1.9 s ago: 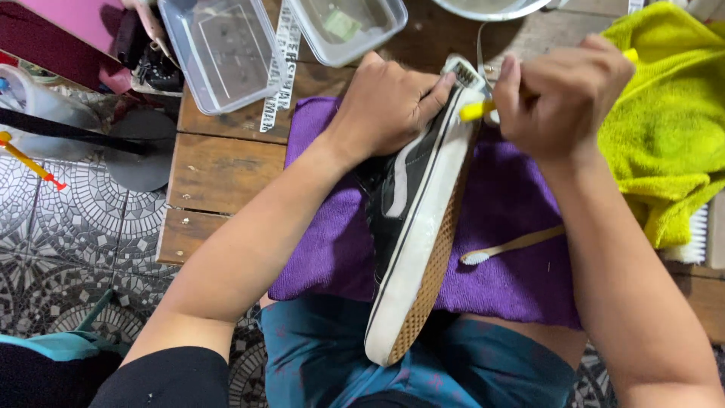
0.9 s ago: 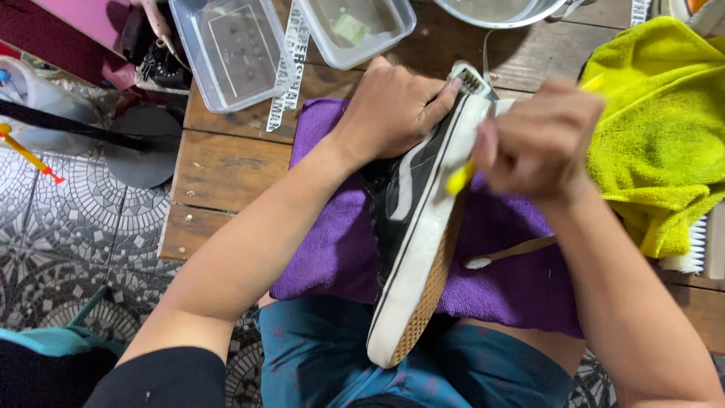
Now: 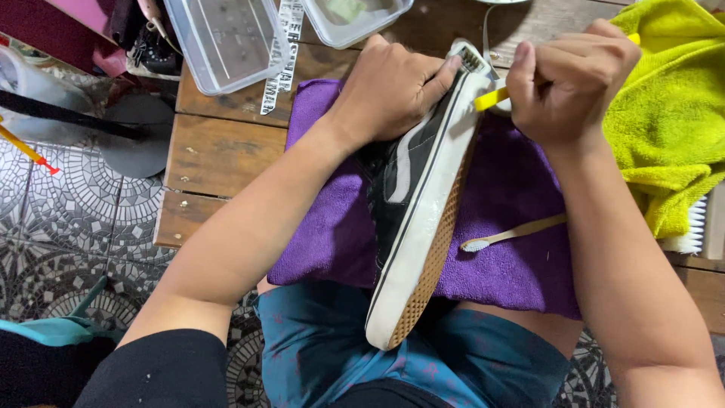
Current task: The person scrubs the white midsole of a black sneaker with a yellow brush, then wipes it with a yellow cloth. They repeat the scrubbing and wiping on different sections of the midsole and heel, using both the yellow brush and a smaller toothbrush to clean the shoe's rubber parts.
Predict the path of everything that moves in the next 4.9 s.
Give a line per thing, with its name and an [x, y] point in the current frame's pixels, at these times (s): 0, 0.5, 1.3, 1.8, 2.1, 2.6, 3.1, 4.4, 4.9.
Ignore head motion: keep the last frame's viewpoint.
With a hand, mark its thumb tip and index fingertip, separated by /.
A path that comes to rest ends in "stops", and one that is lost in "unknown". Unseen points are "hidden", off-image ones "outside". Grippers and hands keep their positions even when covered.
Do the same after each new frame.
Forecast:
yellow brush: [553, 73] [555, 75] [545, 89] [519, 130] [512, 138] [483, 176] [499, 165] [465, 221] [497, 160]
right hand: [525, 42]/[552, 99] [528, 43]/[547, 102] [515, 64]/[537, 119] [480, 117]/[507, 160] [465, 129]/[499, 170] [421, 183]/[461, 208] [436, 168]/[492, 205] [407, 245]/[454, 260] [446, 166]/[486, 192]

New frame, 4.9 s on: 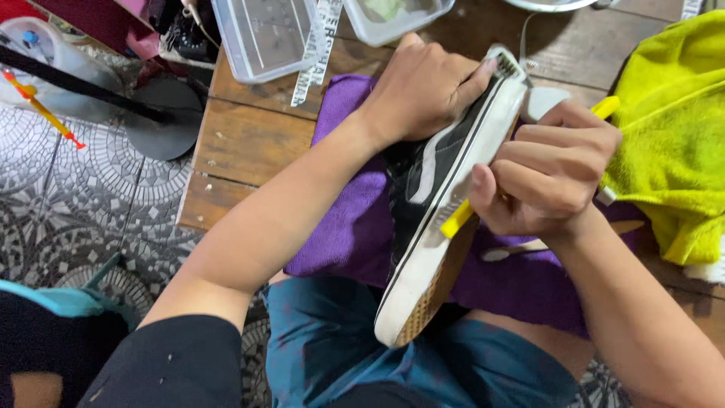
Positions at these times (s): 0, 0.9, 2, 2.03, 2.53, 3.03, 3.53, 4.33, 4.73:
yellow brush: [528, 167] [529, 164] [617, 142] [616, 157] [537, 230] stops
yellow cloth: [673, 136] [673, 136] [673, 136] [673, 136] [673, 136] [679, 166] [685, 191] [680, 142] [666, 145]
right hand: [482, 165]/[518, 196] [487, 161]/[526, 196] [601, 131]/[605, 147] [597, 147]/[594, 157] outside unknown

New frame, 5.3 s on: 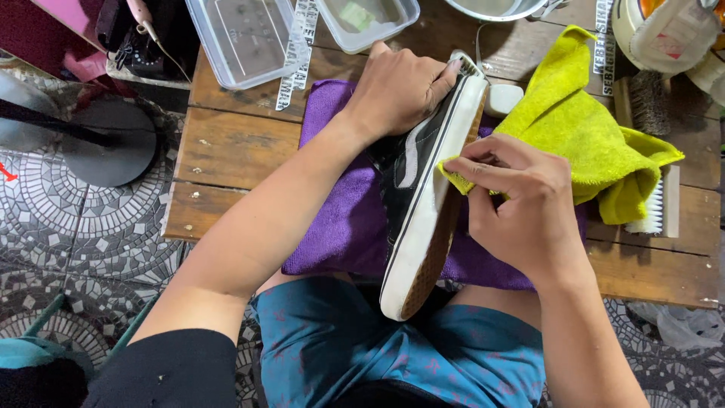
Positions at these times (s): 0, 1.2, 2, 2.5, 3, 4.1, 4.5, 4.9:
yellow brush: [513, 202] [513, 202] [513, 202] [513, 202] [513, 202] outside [431, 3] outside
yellow cloth: [572, 134] [547, 137] [535, 133] [535, 137] [589, 91] stops
left hand: [460, 63]/[427, 94] [461, 65]/[436, 91] [461, 66]/[434, 89] [461, 67]/[435, 91] [460, 65]/[432, 93] [458, 67]/[448, 75] [458, 67]/[430, 88] [446, 42]/[432, 70]
right hand: [487, 176]/[442, 171] [515, 136]/[491, 120] [488, 158]/[459, 155] [566, 143]/[544, 132] unknown

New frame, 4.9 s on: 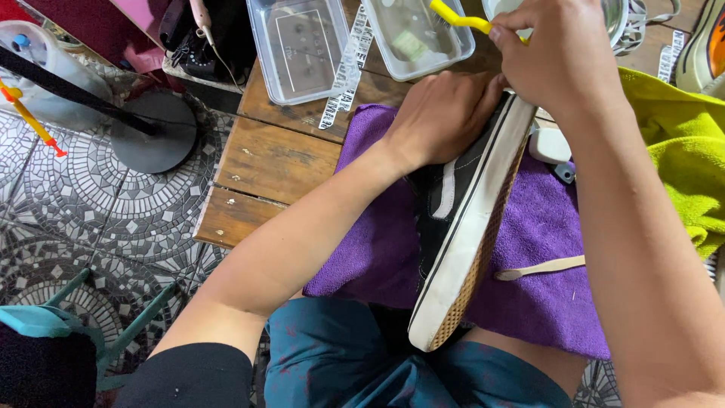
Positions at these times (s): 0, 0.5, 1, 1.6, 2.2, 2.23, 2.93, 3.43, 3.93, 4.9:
yellow brush: [498, 29] [507, 40] [610, 149] [587, 223] [579, 203] [576, 204] [566, 210] [575, 178] [580, 163] [569, 215]
right hand: [497, 30]/[490, 29] [507, 40]/[498, 36] [623, 123]/[607, 169] [554, 222]/[568, 240] [550, 213]/[563, 230] [554, 205]/[563, 218] [540, 183]/[563, 215] [551, 154]/[566, 191] [555, 136]/[574, 179] [537, 197]/[573, 227]

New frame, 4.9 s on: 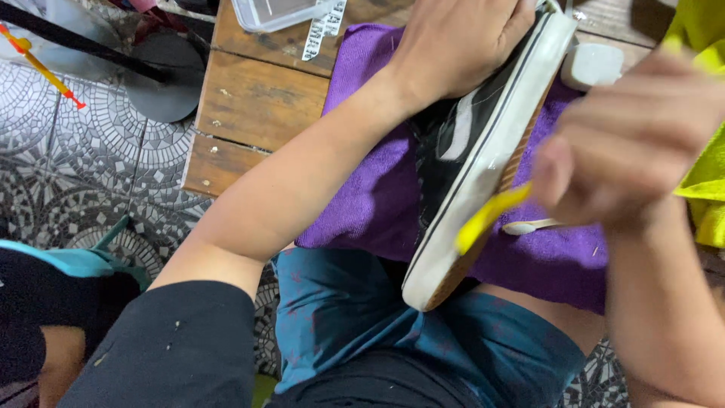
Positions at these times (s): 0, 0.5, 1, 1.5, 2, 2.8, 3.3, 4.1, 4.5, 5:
yellow brush: [572, 164] [576, 173] [556, 208] [554, 192] [598, 115] [609, 85] [605, 99] [575, 136] [605, 98] [599, 107]
right hand: [546, 139]/[594, 178] [566, 155]/[585, 181] [539, 192]/[561, 212] [562, 148]/[584, 187] [589, 89]/[608, 134] [608, 56]/[609, 110] [599, 67]/[603, 117] [571, 93]/[579, 136] [601, 68]/[602, 113] [588, 82]/[585, 122]

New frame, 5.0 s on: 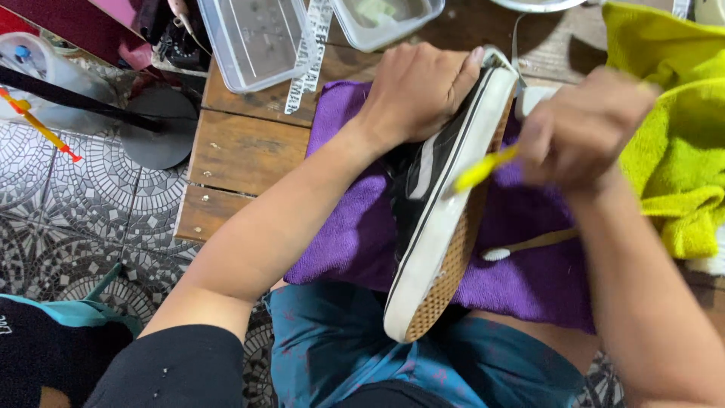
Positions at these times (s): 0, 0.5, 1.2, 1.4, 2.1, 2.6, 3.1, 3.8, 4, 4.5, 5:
yellow brush: [546, 138] [514, 192] [531, 170] [498, 221] [502, 213] [582, 153] [632, 173] [562, 195] hidden hidden hidden
yellow cloth: [674, 130] [674, 130] [674, 130] [674, 130] [674, 130] [674, 130] [674, 130] [720, 163] [676, 252] [582, 176] [553, 226]
left hand: [480, 54]/[452, 84] [479, 52]/[451, 83] [478, 55]/[449, 85] [480, 54]/[455, 82] [479, 54]/[453, 83] [479, 56]/[452, 86] [481, 68]/[454, 91] [488, 73]/[446, 97] stops
right hand: [528, 121]/[536, 153] [507, 153]/[531, 186] [517, 151]/[533, 177] [486, 192]/[513, 210] [480, 211]/[496, 215] [591, 107]/[594, 151] [633, 177]/[632, 191] outside [554, 240]/[540, 233] [564, 114]/[623, 77] [516, 151]/[480, 136]

